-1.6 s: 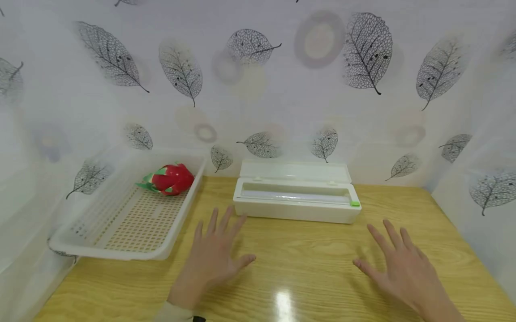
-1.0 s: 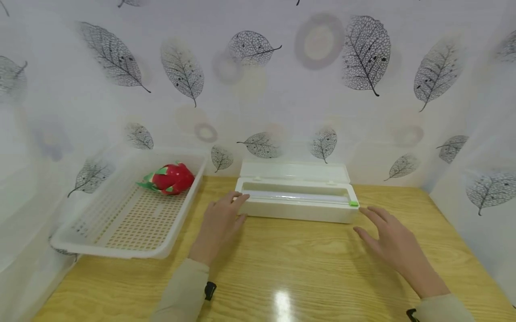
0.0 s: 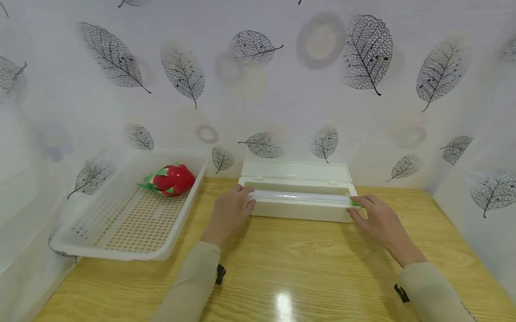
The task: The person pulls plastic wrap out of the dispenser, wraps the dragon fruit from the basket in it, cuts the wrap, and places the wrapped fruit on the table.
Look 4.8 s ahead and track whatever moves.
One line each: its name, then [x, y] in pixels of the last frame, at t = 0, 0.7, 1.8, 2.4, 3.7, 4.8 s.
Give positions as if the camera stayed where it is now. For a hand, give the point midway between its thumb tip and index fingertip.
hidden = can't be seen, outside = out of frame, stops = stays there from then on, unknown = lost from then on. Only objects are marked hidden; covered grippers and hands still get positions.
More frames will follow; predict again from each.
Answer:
left hand: [253, 196] [258, 195] [267, 196] [263, 191] [261, 190] [255, 188]
right hand: [350, 207] [345, 205] [343, 204] [331, 201] [346, 197] [349, 196]

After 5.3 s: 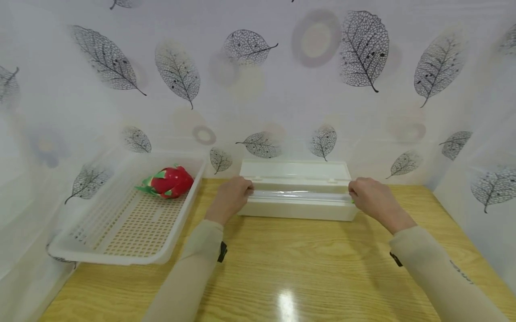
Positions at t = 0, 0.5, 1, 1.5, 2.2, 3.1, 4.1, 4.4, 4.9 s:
left hand: [252, 193] [251, 189] [249, 188] [247, 186] [246, 183] [246, 182] [246, 178] stops
right hand: [352, 195] [354, 195] [356, 194] [357, 193] [359, 189] [359, 188] [361, 185] stops

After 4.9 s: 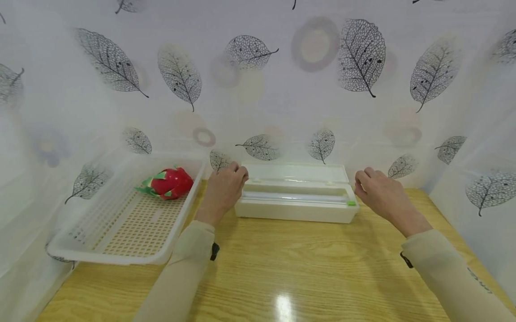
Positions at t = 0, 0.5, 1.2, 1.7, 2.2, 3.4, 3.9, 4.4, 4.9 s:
left hand: [246, 178] [245, 177] [244, 176] [243, 175] [243, 175] [243, 171] stops
right hand: [360, 186] [361, 185] [363, 183] [363, 181] [364, 180] [367, 176] [368, 175] [369, 174] [372, 172]

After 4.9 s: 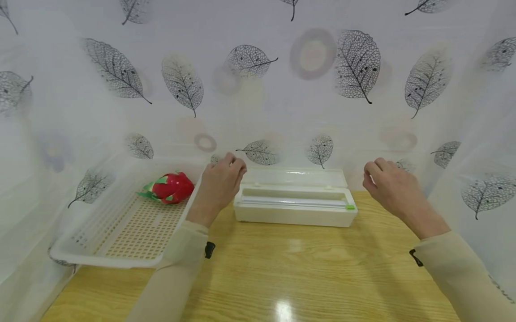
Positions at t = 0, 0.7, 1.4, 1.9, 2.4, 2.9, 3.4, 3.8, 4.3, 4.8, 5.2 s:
clear plastic wrap: [300, 184] [300, 183] [300, 182] [300, 181] [299, 179] [299, 178] [298, 178] [290, 182] stops
left hand: [244, 170] [243, 168] [243, 166] [243, 162] [244, 160] stops
right hand: [369, 175] [371, 174] [373, 171] [371, 167] [370, 165] [370, 164] [374, 160] [360, 176] [329, 198] stops

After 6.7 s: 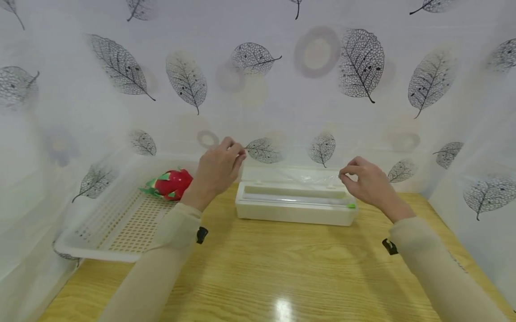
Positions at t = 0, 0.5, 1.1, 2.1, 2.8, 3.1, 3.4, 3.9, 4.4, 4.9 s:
clear plastic wrap: [293, 181] [297, 180] [293, 180] [285, 179] [293, 178] [298, 177] [298, 176] [298, 175] [298, 174] [298, 170]
left hand: [243, 156] [242, 155] [243, 154] [244, 156] [244, 156] [244, 154] [243, 152] [242, 149] [238, 145] [235, 139]
right hand: [340, 177] [357, 171] [341, 178] [305, 180] [341, 161] [355, 163] [357, 162] [362, 161] [364, 152] [366, 144]

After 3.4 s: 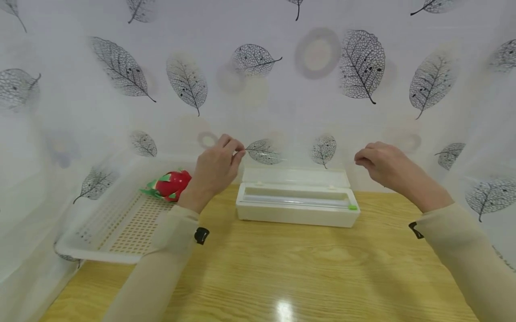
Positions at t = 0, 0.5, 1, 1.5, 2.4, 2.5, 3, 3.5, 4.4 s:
clear plastic wrap: [298, 177] [299, 176] [299, 175] [299, 171] [299, 166] [299, 166] [300, 163] [300, 160] [301, 156]
left hand: [243, 153] [242, 150] [238, 146] [235, 141] [232, 131] [233, 130] [230, 123] [230, 118] [229, 107]
right hand: [358, 164] [363, 162] [365, 153] [367, 146] [373, 136] [374, 135] [378, 130] [380, 125] [382, 113]

